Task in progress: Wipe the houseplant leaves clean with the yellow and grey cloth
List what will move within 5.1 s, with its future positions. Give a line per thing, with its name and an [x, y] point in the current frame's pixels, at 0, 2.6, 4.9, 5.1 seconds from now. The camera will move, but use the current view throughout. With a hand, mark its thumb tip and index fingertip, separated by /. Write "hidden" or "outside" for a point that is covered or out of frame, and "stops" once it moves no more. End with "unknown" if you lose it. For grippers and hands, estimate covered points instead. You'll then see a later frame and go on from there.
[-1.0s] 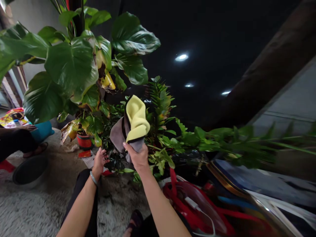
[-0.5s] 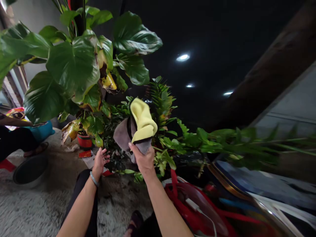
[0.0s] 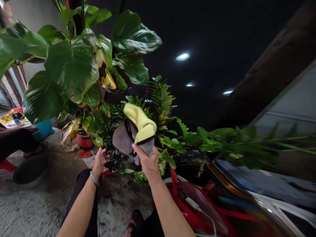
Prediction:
yellow and grey cloth: [135, 132] [112, 168] [134, 146] [126, 142]
left hand: [101, 147]/[106, 148] [105, 151]/[108, 151] [112, 156]/[113, 156] [110, 155]/[111, 154]
right hand: [131, 145]/[135, 145] [112, 171]/[114, 170] [131, 149]/[135, 147] [126, 149]/[128, 149]

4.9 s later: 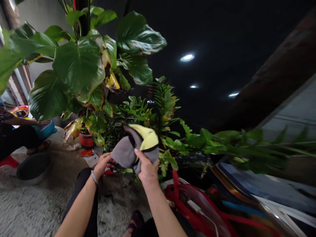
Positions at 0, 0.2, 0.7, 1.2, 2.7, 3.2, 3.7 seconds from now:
yellow and grey cloth: [136, 146] [129, 141] [129, 140] [138, 137] [129, 157] [127, 154] [134, 152]
right hand: [133, 149]/[138, 146] [128, 148]/[130, 149] [127, 147]/[131, 148] [133, 145]/[137, 147] [127, 160]/[130, 162] [125, 159]/[127, 159] [132, 156]/[135, 156]

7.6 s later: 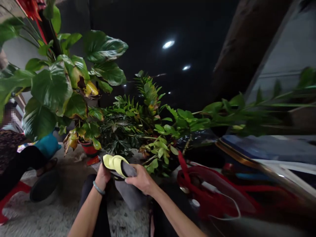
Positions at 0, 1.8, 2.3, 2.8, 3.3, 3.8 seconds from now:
yellow and grey cloth: [123, 175] [128, 154] [129, 161] [128, 175] [143, 160] [134, 173]
left hand: [109, 156]/[111, 157] [108, 148]/[108, 148] [108, 149]/[108, 150] [110, 148]/[111, 149] [121, 202]/[122, 200] [122, 200]/[122, 201]
right hand: [125, 170]/[128, 168] [127, 153]/[129, 154] [129, 161]/[131, 160] [129, 175]/[131, 175] [143, 161]/[146, 162] [134, 174]/[137, 174]

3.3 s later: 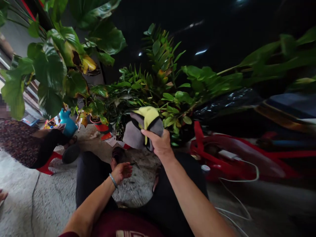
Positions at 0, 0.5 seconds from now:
yellow and grey cloth: [143, 128] [134, 139]
right hand: [141, 129]/[146, 130] [133, 140]/[137, 140]

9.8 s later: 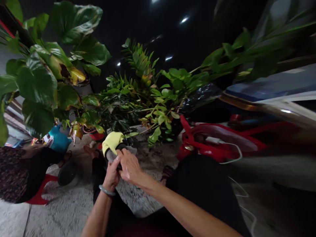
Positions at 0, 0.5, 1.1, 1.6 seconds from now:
yellow and grey cloth: [115, 147] [116, 160] [106, 144] [117, 143]
left hand: [119, 157]/[118, 154] [116, 157]/[113, 156] [109, 142]/[105, 142] [117, 141]/[113, 140]
right hand: [121, 168]/[117, 155] [127, 137]/[126, 134] [132, 127]/[133, 130] [135, 132]/[135, 135]

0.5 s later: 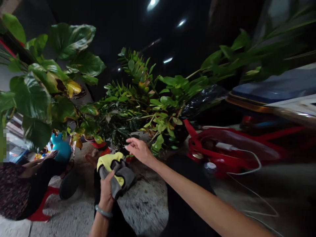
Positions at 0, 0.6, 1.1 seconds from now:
yellow and grey cloth: [116, 172] [105, 154] [116, 154]
left hand: [115, 170]/[112, 167] [107, 153]/[104, 152] [115, 152]/[111, 151]
right hand: [125, 147]/[124, 144] [131, 135]/[132, 139] [135, 141]/[135, 145]

